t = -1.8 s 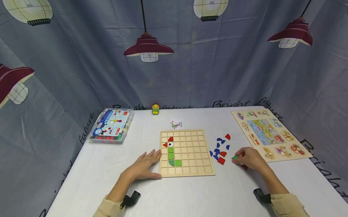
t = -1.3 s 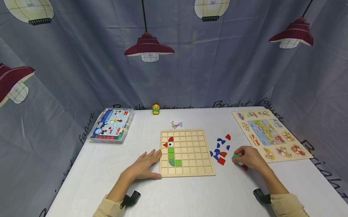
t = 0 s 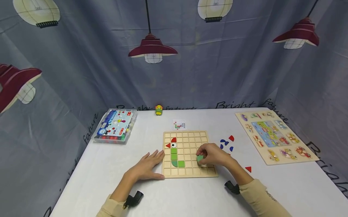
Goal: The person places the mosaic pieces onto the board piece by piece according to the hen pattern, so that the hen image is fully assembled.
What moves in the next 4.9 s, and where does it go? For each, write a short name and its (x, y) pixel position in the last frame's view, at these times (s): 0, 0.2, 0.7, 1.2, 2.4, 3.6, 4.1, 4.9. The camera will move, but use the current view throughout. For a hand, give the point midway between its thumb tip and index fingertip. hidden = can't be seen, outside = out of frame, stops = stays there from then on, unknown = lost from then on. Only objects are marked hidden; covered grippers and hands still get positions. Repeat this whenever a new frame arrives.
green quarter-circle tile: (200, 159) (196, 161) (189, 163) stops
right hand: (202, 161) (198, 164) (191, 165) (189, 166) (193, 164) (238, 165) (253, 170) (253, 172)

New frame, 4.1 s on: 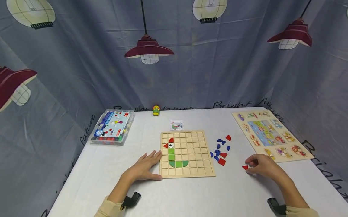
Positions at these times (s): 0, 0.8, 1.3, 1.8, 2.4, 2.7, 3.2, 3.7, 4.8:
red triangle tile: (245, 168) (246, 167) (245, 167) (238, 164) (221, 160) (209, 159) (191, 163) (180, 172) (179, 172)
right hand: (250, 169) (250, 170) (249, 170) (241, 167) (225, 162) (213, 161) (195, 166) (184, 174) (182, 174)

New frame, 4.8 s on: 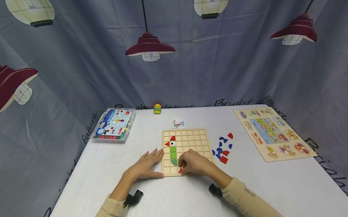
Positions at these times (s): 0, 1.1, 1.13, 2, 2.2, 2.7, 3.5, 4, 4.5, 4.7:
red quarter-circle tile: (226, 153) hidden hidden (228, 153) (229, 153) (228, 152) (229, 152) (228, 151) (213, 149) (204, 149)
right hand: (184, 173) (224, 156) (225, 156) (232, 155) (233, 153) (230, 155) (231, 155) (230, 155) (216, 151) (206, 151)

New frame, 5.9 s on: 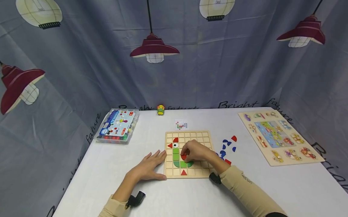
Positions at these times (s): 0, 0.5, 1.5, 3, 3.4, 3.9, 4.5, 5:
red square tile: (228, 162) (228, 162) hidden (228, 163) (227, 163) (228, 162) (226, 161) (213, 157)
right hand: (186, 160) (186, 160) (192, 157) (230, 163) (231, 165) (232, 166) (230, 164) (218, 159)

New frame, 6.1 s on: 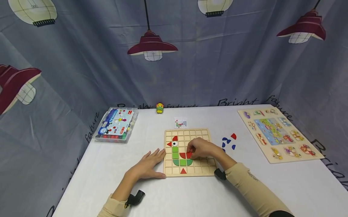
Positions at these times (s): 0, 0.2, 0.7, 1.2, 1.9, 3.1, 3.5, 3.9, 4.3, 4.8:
red quarter-circle tile: (234, 136) (234, 136) (234, 136) (234, 136) hidden (235, 137) (236, 137) (233, 140) (224, 143) (209, 151)
right hand: (193, 157) (193, 157) (192, 157) (200, 153) (230, 139) (237, 138) (238, 138) (235, 142) (226, 145) (212, 154)

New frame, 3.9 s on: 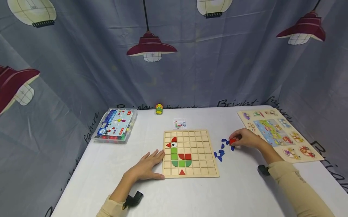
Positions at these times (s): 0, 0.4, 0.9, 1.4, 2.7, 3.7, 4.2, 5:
red quarter-circle tile: (233, 141) (224, 144) (208, 153) (198, 157) (194, 156) stops
right hand: (234, 143) (225, 146) (211, 155) (200, 159) (196, 158) (219, 157) (225, 160) (226, 163)

